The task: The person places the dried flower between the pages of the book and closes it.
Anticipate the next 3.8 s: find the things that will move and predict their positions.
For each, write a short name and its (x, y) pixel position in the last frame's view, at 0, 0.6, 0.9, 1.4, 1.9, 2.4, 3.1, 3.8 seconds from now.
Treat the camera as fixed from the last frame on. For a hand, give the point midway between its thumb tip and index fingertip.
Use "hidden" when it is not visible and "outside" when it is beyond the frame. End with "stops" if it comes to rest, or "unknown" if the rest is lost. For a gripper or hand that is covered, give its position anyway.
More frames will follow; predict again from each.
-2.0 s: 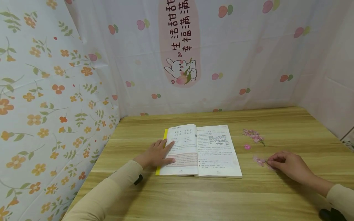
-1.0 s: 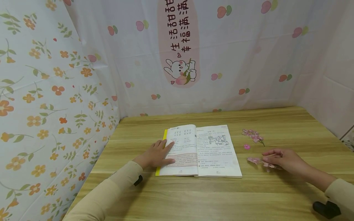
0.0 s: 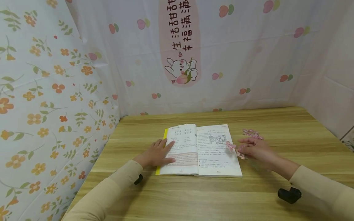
slender pink dried flower sprig: (236, 150) (216, 147) (209, 144) (205, 142) stops
right hand: (240, 145) (220, 140) (214, 139) (210, 138) (208, 139) (213, 136) (220, 128) (221, 129)

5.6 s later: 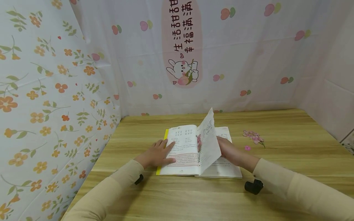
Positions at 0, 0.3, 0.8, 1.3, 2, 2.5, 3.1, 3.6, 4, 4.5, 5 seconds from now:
left hand: (177, 152) (177, 152) (173, 151) (168, 141) (179, 149) stops

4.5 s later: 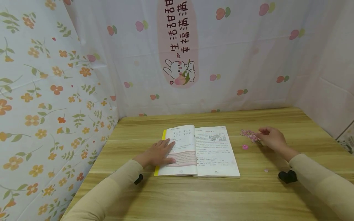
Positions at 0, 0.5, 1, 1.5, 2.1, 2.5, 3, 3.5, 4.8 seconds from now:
bushy pink dried flower sprig: (251, 135) (250, 135) (250, 135) (251, 136) (252, 134) (249, 132) (233, 133) (217, 139) (204, 145)
right hand: (260, 132) (260, 136) (259, 139) (260, 139) (260, 135) (256, 131) (239, 132) (221, 138) (209, 146)

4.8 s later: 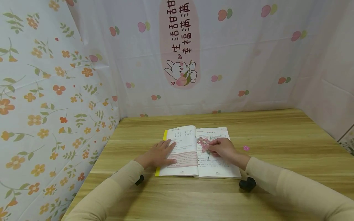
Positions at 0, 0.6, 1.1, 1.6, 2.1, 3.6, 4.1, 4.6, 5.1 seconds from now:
right hand: (211, 147) (219, 137) (221, 130) (221, 131) (221, 130) (209, 136) (194, 150) (190, 157) (188, 161)

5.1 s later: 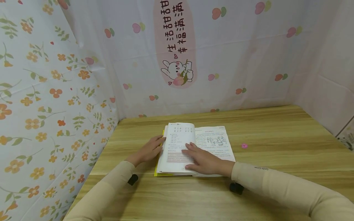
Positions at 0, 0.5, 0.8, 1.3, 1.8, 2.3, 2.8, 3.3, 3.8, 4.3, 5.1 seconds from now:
left hand: (165, 141) (174, 143) (177, 149) stops
right hand: (186, 160) (183, 164) (183, 165) (182, 166) (185, 162) (205, 143) (233, 132) (245, 137) (245, 143) (244, 145) (245, 146)

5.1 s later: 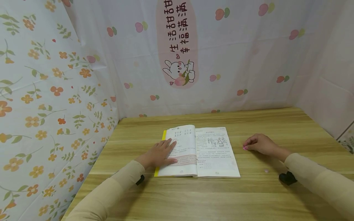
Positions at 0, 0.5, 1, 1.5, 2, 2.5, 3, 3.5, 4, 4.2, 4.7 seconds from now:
small magenta dried blossom: (246, 147) (245, 148) (245, 148) (243, 145) (230, 141) (216, 151) stops
right hand: (246, 148) (246, 147) (246, 148) (244, 145) (232, 141) (217, 140) (214, 137) (216, 133) (220, 138) stops

